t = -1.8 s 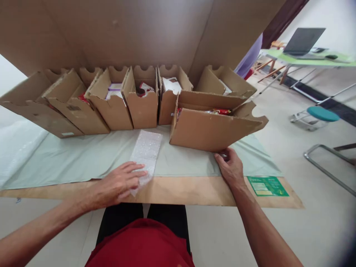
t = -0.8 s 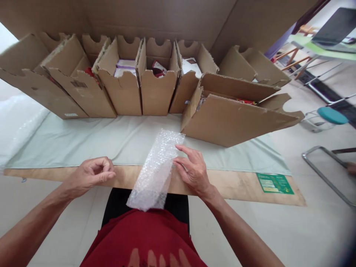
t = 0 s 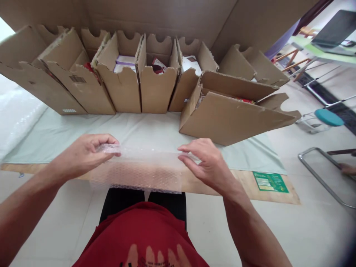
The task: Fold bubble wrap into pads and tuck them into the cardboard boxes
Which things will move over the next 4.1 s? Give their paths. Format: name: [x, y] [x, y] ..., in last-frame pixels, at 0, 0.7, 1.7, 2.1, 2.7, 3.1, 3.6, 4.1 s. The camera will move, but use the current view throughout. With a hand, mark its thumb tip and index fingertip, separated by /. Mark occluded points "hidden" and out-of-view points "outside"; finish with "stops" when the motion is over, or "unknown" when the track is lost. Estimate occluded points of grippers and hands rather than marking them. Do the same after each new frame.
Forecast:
small bubble wrap sheet: [144, 165] [150, 151] [154, 159] [156, 165] [165, 162] [164, 160] [163, 160] [163, 156]
left hand: [116, 151]/[112, 150] [150, 154]/[153, 137] [133, 185]/[139, 162] [125, 184]/[136, 169] [135, 156]/[131, 157] [133, 155]/[128, 151] [133, 139]/[132, 140] [158, 168]/[163, 161]
right hand: [183, 152]/[179, 150] [158, 151]/[156, 137] [177, 190]/[175, 183] [191, 195]/[189, 201] [197, 165]/[198, 154] [197, 159]/[198, 147] [192, 172]/[189, 159] [180, 177]/[173, 170]

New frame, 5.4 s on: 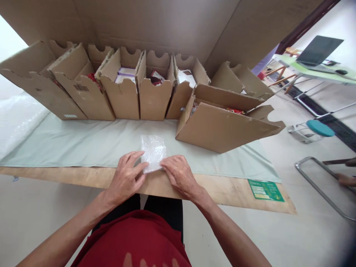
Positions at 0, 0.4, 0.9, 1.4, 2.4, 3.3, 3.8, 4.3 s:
small bubble wrap sheet: [154, 154] [154, 159] [154, 156] [175, 181] [286, 104] [259, 131] [250, 141] [213, 125]
cardboard box with snack packets: [224, 120] [224, 120] [224, 120] [224, 120] [234, 124] [231, 118] [225, 135] [176, 121]
left hand: [142, 170]/[148, 165] [144, 163]/[145, 158] [141, 163]/[136, 150] [167, 183]/[172, 161] [195, 131]/[205, 132] [190, 130]/[188, 102] [206, 146]/[194, 129] [160, 143]/[149, 132]
right hand: [164, 166]/[158, 167] [163, 157]/[161, 154] [162, 161]/[155, 157] [174, 193]/[171, 154] [304, 108]/[308, 103] [317, 136]/[303, 135] [250, 151]/[244, 148] [214, 143]/[211, 136]

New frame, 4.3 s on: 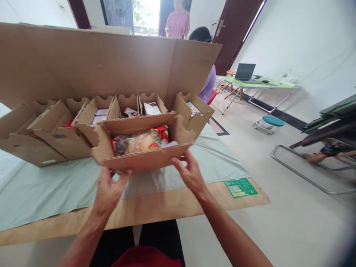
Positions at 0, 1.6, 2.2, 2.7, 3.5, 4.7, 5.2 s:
cardboard box with snack packets: [144, 147] [198, 164] [190, 150] [184, 137] [179, 122] [171, 114] [171, 114]
cardboard box with white carton: [152, 106] [152, 106] [154, 118] [154, 122] [155, 122] [194, 179] [179, 173]
white printed carton: [151, 109] [151, 109] [154, 109] [154, 113] [153, 112] [188, 173] [174, 167]
left hand: [132, 169]/[123, 160] [170, 156]/[168, 142] [156, 124]/[156, 112] [151, 123]/[152, 123] [144, 171]/[148, 164] [136, 164]/[139, 154] [145, 191]/[147, 172]
right hand: [174, 159]/[174, 153] [198, 189]/[222, 175] [186, 176]/[216, 162] unknown

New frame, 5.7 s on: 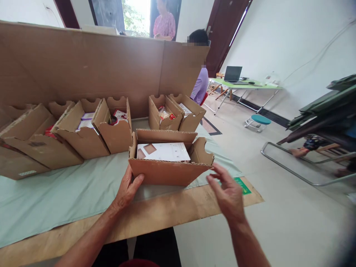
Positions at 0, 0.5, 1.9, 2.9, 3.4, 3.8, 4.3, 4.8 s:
cardboard box with white carton: [168, 160] [173, 159] [179, 159] [183, 142] stops
white printed carton: [164, 153] [166, 154] [180, 133] stops
bubble wrap strip: hidden hidden hidden hidden outside outside [110, 193] [109, 190]
left hand: [142, 172]/[141, 159] [149, 177]/[141, 161] [149, 178]/[144, 163] [113, 185]/[113, 170] outside [26, 199]/[34, 190] [101, 205]/[105, 194] [104, 210]/[101, 189]
right hand: [206, 173]/[206, 163] [173, 160]/[160, 145] [226, 179]/[225, 166] unknown

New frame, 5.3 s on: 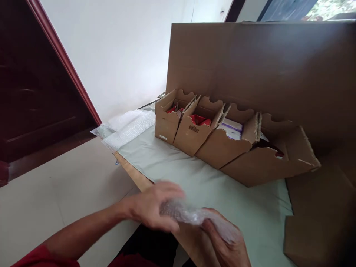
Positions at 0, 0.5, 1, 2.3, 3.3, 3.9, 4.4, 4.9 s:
bubble wrap strip: [195, 217] [210, 215] outside hidden hidden hidden hidden hidden
long bubble wrap sheet: [131, 129] [131, 133] [190, 203] [180, 199] [244, 252] [240, 247] outside outside
left hand: [171, 206]/[179, 189] [116, 146]/[112, 150] [205, 244]/[201, 244] unknown
right hand: [205, 218]/[200, 212] [216, 216]/[212, 218] outside [196, 223]/[194, 208] outside outside outside outside

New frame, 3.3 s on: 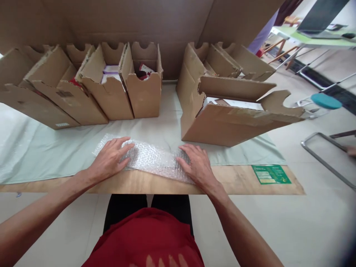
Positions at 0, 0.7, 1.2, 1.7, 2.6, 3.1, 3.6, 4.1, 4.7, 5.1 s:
long bubble wrap sheet: [146, 158] [146, 157] [145, 158] [139, 161] [117, 165] [123, 164] [123, 156] [122, 157] [122, 156] [116, 157]
left hand: [128, 155]/[134, 148] [139, 156]/[149, 146] [141, 155]/[150, 143] [101, 143]/[100, 145] [97, 164]/[103, 162] [101, 158]/[103, 146] [83, 142]/[85, 143] [128, 155]/[128, 140] [127, 152]/[124, 138] [118, 183]/[119, 162]
right hand: [179, 155]/[177, 151] [180, 155]/[179, 156] [181, 158]/[181, 162] [181, 152]/[176, 154] [167, 154]/[167, 158] [157, 160]/[154, 148] [159, 156]/[157, 145] [133, 151]/[130, 138] [134, 151]/[134, 137] [168, 178]/[163, 166]

